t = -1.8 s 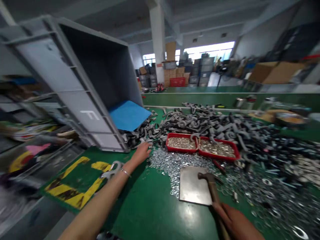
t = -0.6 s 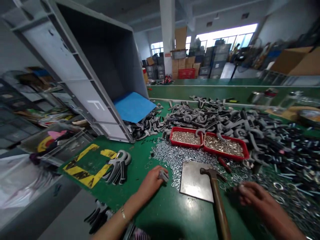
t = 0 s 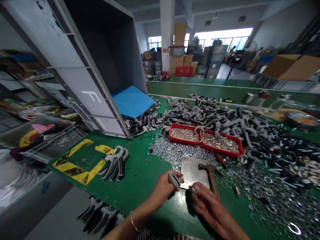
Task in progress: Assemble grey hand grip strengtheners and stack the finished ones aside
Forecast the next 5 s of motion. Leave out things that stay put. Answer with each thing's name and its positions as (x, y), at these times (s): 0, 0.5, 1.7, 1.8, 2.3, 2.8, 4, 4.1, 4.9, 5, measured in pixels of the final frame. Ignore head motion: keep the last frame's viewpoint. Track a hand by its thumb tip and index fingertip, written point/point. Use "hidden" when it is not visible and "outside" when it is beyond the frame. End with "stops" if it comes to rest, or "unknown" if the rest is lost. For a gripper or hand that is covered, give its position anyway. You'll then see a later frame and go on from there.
grey and black T-shaped gripper handle: (174, 181) (184, 189) (187, 182) (192, 187) (189, 193) (185, 188) (184, 188) (179, 182) (198, 187) (197, 187)
metal coil spring: (191, 189) (199, 192) (202, 179) (200, 180) (206, 180) (206, 184) (186, 173) (181, 168) (191, 175) (191, 175)
left hand: (180, 180)/(180, 175) (196, 190)/(194, 190) (192, 186)/(188, 178) (196, 193)/(192, 184) (197, 202)/(195, 191) (191, 195)/(189, 182) (186, 177)/(186, 183) (183, 173)/(183, 180) (197, 178)/(196, 177) (196, 179)/(195, 177)
right hand: (196, 187)/(196, 189) (203, 190)/(202, 194) (199, 181)/(198, 178) (200, 182)/(199, 181) (208, 184)/(203, 180) (206, 186)/(203, 182) (222, 188)/(218, 185) (227, 190)/(223, 187) (207, 181)/(200, 188) (206, 184)/(201, 189)

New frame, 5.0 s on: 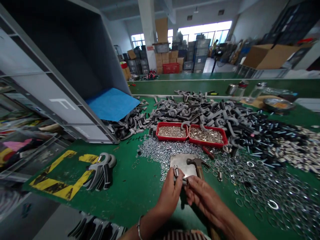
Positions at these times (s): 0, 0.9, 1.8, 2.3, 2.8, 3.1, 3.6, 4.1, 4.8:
grey and black T-shaped gripper handle: (182, 183) (181, 177) (174, 179) (178, 183) (178, 184) (181, 181) (179, 183) (182, 185) (180, 188)
metal coil spring: (177, 172) (174, 165) (164, 165) (171, 168) (171, 169) (175, 166) (172, 168) (176, 170) (176, 178)
adjusting screw with black knob: hidden hidden hidden (261, 155) (227, 168) (200, 180) (191, 190) (190, 186) (185, 191)
left hand: (182, 175)/(181, 173) (180, 167)/(183, 172) (170, 166)/(174, 170) (177, 170)/(181, 176) (177, 170)/(181, 176) (179, 169)/(183, 174) (177, 170)/(181, 176) (182, 173)/(184, 178) (180, 181)/(180, 184)
right hand: (190, 178)/(186, 185) (280, 168)/(277, 167) (290, 177)/(287, 177) (260, 161)/(258, 158) unknown

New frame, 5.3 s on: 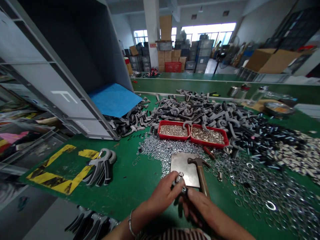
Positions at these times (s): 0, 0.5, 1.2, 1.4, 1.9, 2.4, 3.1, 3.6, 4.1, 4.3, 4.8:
grey and black T-shaped gripper handle: (182, 189) (184, 186) (186, 185) (187, 187) (188, 188) (187, 188) (177, 176) (177, 176) (177, 176) (177, 176) (179, 172)
metal coil spring: (179, 177) (181, 174) (182, 172) (184, 177) (184, 179) (192, 183) (189, 173) (189, 173) (189, 173) (189, 173) (187, 170)
adjusting screw with black knob: (186, 192) (190, 188) (193, 186) (191, 189) (194, 192) (191, 187) (188, 181) (188, 181) (188, 181) (188, 181) (187, 178)
left hand: (183, 182)/(181, 186) (186, 177)/(185, 181) (186, 174)/(188, 176) (186, 177)/(188, 179) (187, 182)/(189, 183) (191, 185)/(190, 185) (200, 136)/(198, 134) (199, 134)/(199, 133) (174, 148)/(176, 148) (175, 161)/(174, 162) (180, 163)/(178, 166)
right hand: (187, 192)/(183, 208) (189, 192)/(189, 198) (190, 189)/(190, 194) (192, 185)/(188, 198) (189, 192)/(189, 201) (205, 192)/(202, 196) (203, 192)/(203, 179) (198, 196)/(202, 180) (197, 189)/(197, 175) (201, 192)/(202, 177) (203, 186)/(204, 174)

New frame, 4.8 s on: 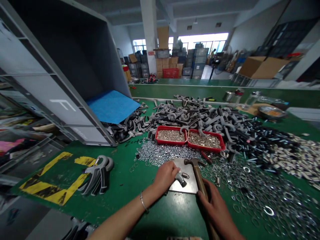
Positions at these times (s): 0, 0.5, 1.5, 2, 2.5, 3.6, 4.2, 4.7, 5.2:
wooden-handled claw hammer: (203, 191) (213, 190) (209, 183) (216, 184) stops
grey and black T-shaped gripper handle: (177, 177) (177, 179) (178, 179) (177, 177) (193, 180) (186, 212) (186, 224) (178, 234) (182, 238)
metal coil spring: (185, 175) (185, 178) (186, 177) (181, 166) (190, 173) (193, 178) (187, 190) (186, 207) (192, 213)
grey and black hooked gripper handle: hidden hidden hidden hidden (189, 124) (173, 192) (177, 194) (171, 208) (180, 215)
left hand: (178, 168)/(175, 172) (187, 184)/(178, 163) (184, 185)/(171, 163) (179, 186)/(173, 169) (190, 128)/(192, 125) (180, 198)/(179, 191) (181, 188)/(183, 195) (175, 209)/(177, 205) (184, 227)/(178, 206)
right hand: (200, 191)/(201, 179) (208, 188)/(207, 188) (207, 183)/(202, 180) (182, 169)/(178, 176) (192, 172)/(185, 177) (193, 177)/(184, 183) (186, 195)/(185, 196) (184, 214)/(179, 211) (182, 212)/(179, 206)

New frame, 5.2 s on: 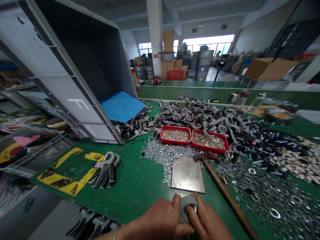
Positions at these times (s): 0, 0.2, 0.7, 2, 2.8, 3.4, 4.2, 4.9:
wooden-handled claw hammer: (224, 190) (224, 190) (224, 190) (224, 190) (224, 190) (224, 190) (224, 190) (217, 180)
grey and black T-shaped gripper handle: (187, 223) (179, 185) (176, 165) (176, 165) (176, 165) (184, 166) (182, 165) (185, 166)
metal coil spring: (195, 209) (189, 174) hidden hidden (187, 168) (188, 168) hidden hidden
grey and black hooked gripper handle: (183, 210) (183, 189) (181, 180) stops
left hand: (188, 221)/(182, 202) (188, 188)/(181, 176) (197, 139)/(197, 141) (198, 137)/(198, 137) (179, 170)/(179, 172) (183, 167)/(181, 170) stops
right hand: (186, 206)/(183, 201) (186, 176)/(185, 173) (201, 138)/(201, 140) (204, 176)/(201, 178) (203, 167)/(198, 167) (193, 163)/(193, 167) (193, 166)/(190, 167) (212, 173)/(214, 174)

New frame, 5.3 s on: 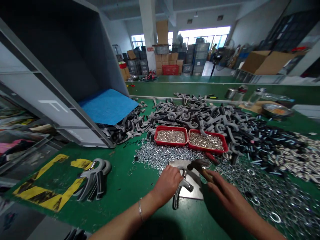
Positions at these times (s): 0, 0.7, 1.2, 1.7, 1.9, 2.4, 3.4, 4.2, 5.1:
wooden-handled claw hammer: (214, 183) (210, 182) (219, 196) (227, 205) (227, 205) (227, 205) (227, 205) (227, 205) hidden
grey and black T-shaped gripper handle: (182, 182) (181, 183) (179, 181) (172, 181) (166, 190) (173, 189) (171, 190) (172, 189) (179, 182)
metal coil spring: hidden hidden hidden (173, 168) (169, 167) (178, 170) (177, 171) (178, 169) (183, 172)
adjusting screw with black knob: (191, 189) (191, 189) (192, 182) hidden hidden hidden hidden hidden hidden
grey and black hooked gripper handle: (178, 189) (178, 178) (176, 179) (179, 180) (179, 179) (187, 187) (187, 187) (187, 190) (191, 190)
red-handled screwdriver: (211, 159) (211, 159) (211, 159) (209, 157) (215, 156) (195, 166) (186, 163) (185, 171) (208, 168)
left hand: (183, 176)/(181, 179) (181, 186)/(175, 165) (183, 180)/(176, 165) (176, 185)/(175, 173) (170, 180)/(170, 170) (180, 186)/(180, 173) (179, 189)/(178, 174) (180, 189)/(178, 174) (185, 184)/(183, 175)
right hand: (210, 184)/(205, 172) (201, 182)/(193, 173) (215, 188)/(211, 195) (211, 160)/(212, 161) (216, 161)/(218, 162) (191, 164)/(191, 166) (187, 154)/(184, 162) (182, 171)/(185, 172) (201, 170)/(200, 176)

